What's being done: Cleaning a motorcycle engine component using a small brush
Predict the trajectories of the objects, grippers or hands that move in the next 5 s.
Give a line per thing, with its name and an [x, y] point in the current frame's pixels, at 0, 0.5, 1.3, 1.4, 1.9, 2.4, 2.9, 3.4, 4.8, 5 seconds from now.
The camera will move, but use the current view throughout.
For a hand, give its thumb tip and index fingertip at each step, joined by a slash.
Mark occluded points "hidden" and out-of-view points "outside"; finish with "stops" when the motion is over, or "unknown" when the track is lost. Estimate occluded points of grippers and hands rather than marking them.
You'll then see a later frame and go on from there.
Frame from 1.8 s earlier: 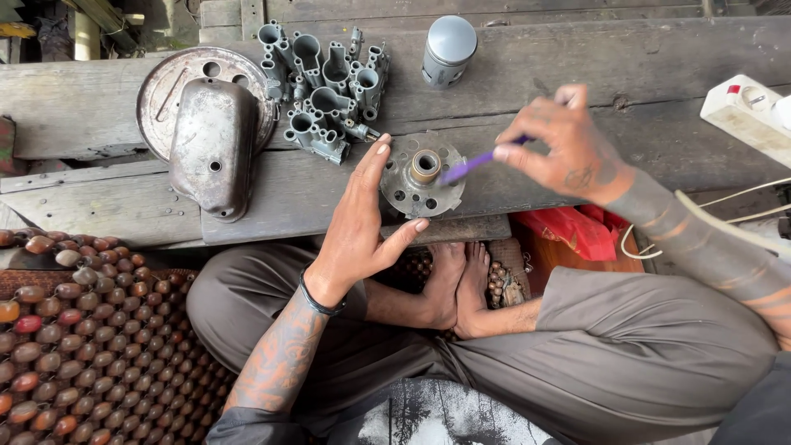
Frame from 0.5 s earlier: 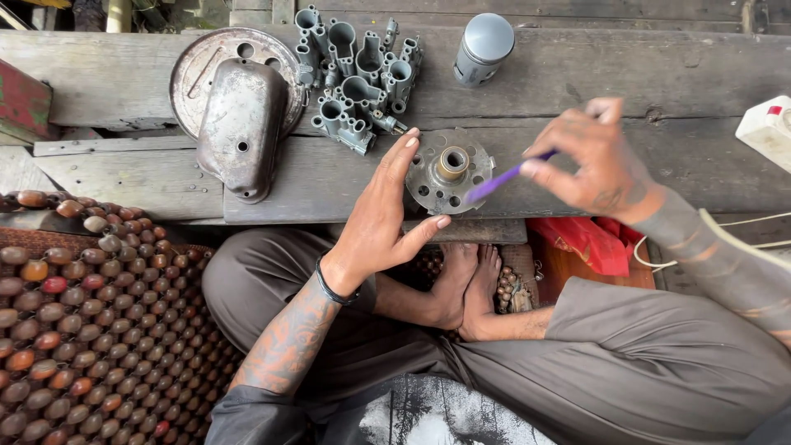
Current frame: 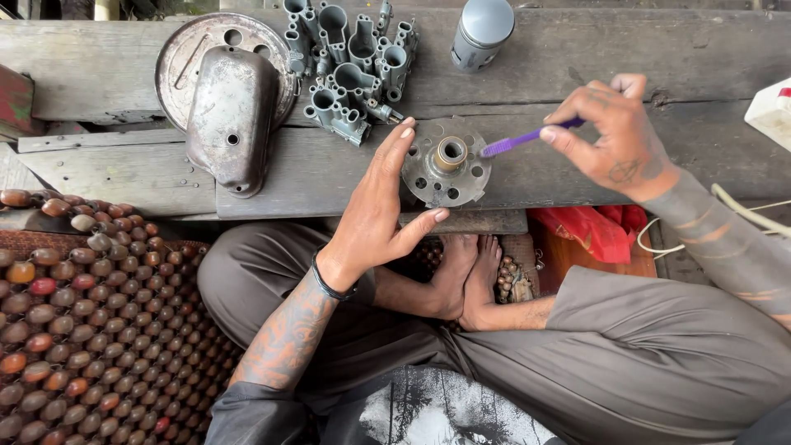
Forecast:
purple toothbrush: [531, 136] [512, 155] [501, 176] [517, 147] [498, 177] [520, 147] [523, 141] [503, 176] [525, 142] [517, 142]
right hand: [537, 137]/[545, 137] [530, 148]/[537, 147] [523, 160]/[528, 158] [528, 148]/[534, 148] [522, 160]/[527, 158] [537, 139]/[546, 138] [533, 141]/[541, 140] [523, 158]/[532, 155] [534, 140]/[542, 139] [527, 145]/[534, 145]

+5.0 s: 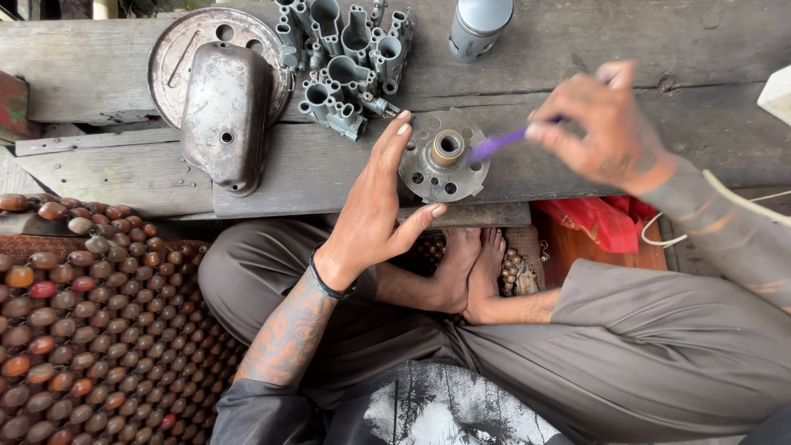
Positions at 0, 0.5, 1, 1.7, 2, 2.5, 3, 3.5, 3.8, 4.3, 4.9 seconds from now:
purple toothbrush: [515, 136] [487, 175] [516, 137] [499, 172] [497, 178] [523, 140] [511, 153] [496, 170] [496, 170] [525, 126] [527, 126]
right hand: [526, 139]/[533, 139] [511, 155]/[519, 151] [527, 134]/[533, 132] [521, 156]/[526, 153] [520, 159]/[526, 157] [533, 136]/[541, 137] [526, 142]/[535, 143] [518, 149]/[525, 149] [518, 149]/[525, 148] [532, 125]/[540, 126] [534, 126]/[542, 127]

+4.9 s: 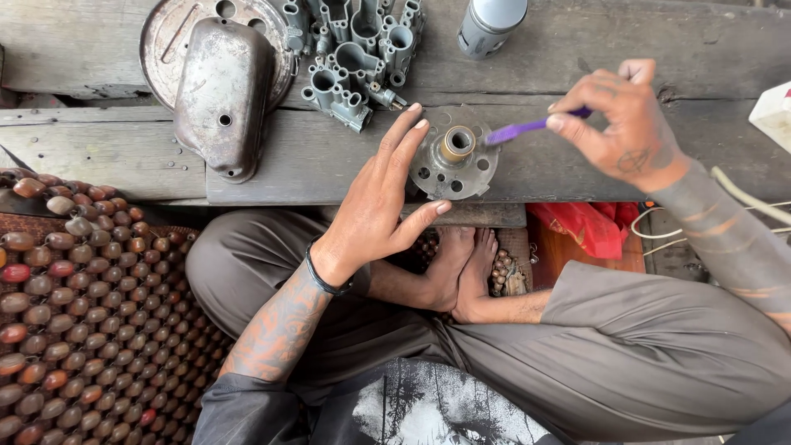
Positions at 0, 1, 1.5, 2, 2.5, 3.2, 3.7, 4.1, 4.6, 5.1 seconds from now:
purple toothbrush: [536, 125] [518, 155] [539, 130] [501, 167] [518, 145] [512, 157] [520, 148] [524, 138] [511, 160] [530, 135]
left hand: [447, 203]/[425, 122] [439, 202]/[416, 118] [423, 190]/[407, 118] [444, 205]/[419, 118] [441, 204]/[419, 119] [441, 204]/[419, 119] [437, 202]/[421, 120] stops
right hand: [544, 125]/[551, 127] [536, 147]/[540, 147] [544, 134]/[550, 137] [523, 153]/[528, 155] [536, 138]/[540, 141] [533, 144]/[539, 145] [537, 141]/[541, 143] [538, 138]/[543, 139] [532, 144]/[538, 145] [538, 132]/[543, 132]

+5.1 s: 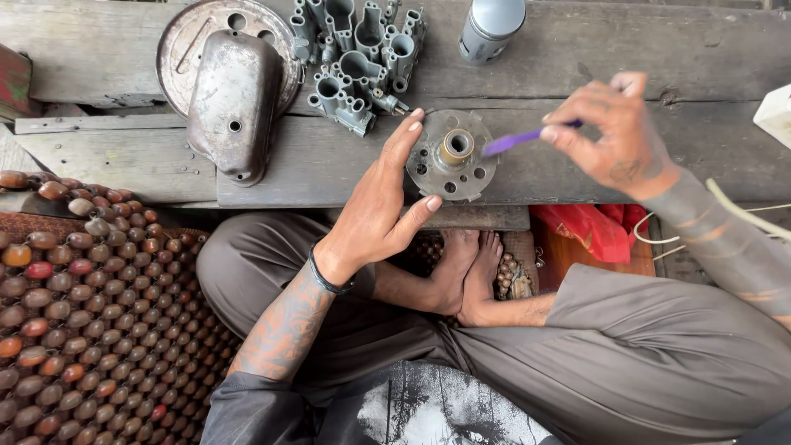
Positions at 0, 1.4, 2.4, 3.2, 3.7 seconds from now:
purple toothbrush: [531, 136] [535, 121] [510, 156] [541, 115] [545, 127]
right hand: [539, 133]/[545, 133] [540, 124]/[549, 127] [532, 140]/[539, 143] [556, 111]/[560, 116] [558, 122]/[568, 121]

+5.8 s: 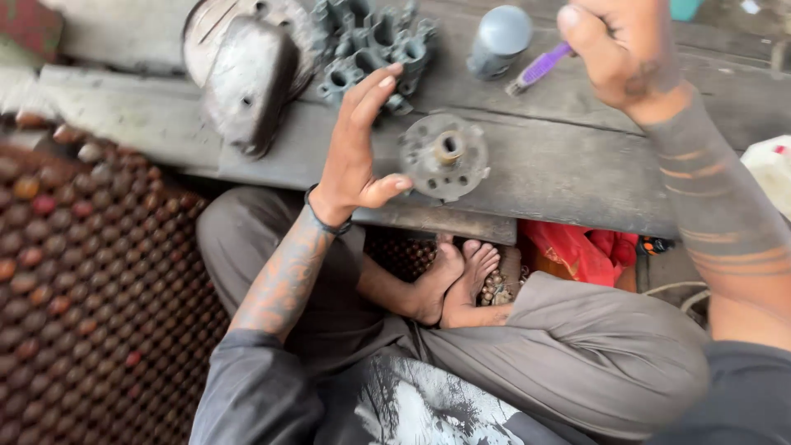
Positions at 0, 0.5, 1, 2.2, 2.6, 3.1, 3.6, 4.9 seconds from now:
purple toothbrush: [559, 53] [557, 56] [556, 59] [515, 161] [537, 133] [513, 161] [548, 129] [515, 167]
perforated metal clutch hub with shaft: [444, 156] [444, 156] [444, 156] [471, 154] stops
left hand: [417, 179]/[395, 83] [403, 298]/[405, 258] [380, 268]/[396, 243] [469, 206]/[459, 115] [469, 211]/[469, 118] [463, 209]/[465, 121] [462, 209]/[462, 117] [456, 204]/[462, 113]

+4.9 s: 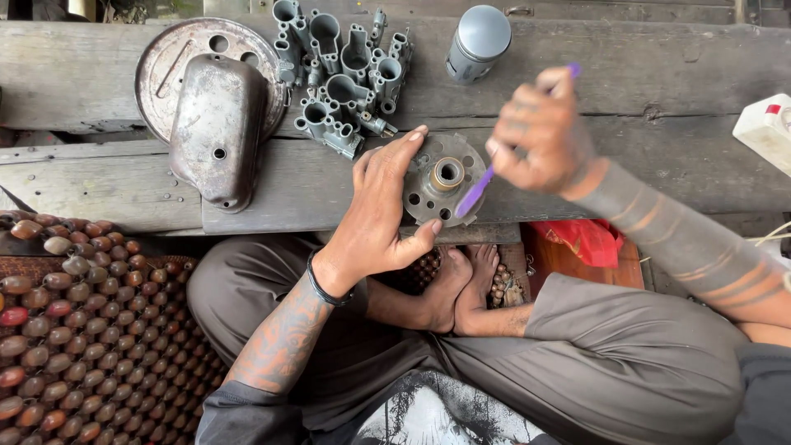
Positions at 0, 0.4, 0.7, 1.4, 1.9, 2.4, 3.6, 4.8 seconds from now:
purple toothbrush: [491, 172] [516, 132] [490, 177] [516, 125] [505, 149] [492, 179] [503, 165] [499, 164]
right hand: [493, 136]/[505, 152] [518, 109]/[516, 120] [491, 142]/[503, 159] [522, 90]/[535, 110] [510, 119]/[513, 130] [492, 144]/[503, 160] [510, 131]/[514, 138] [503, 133]/[509, 139]

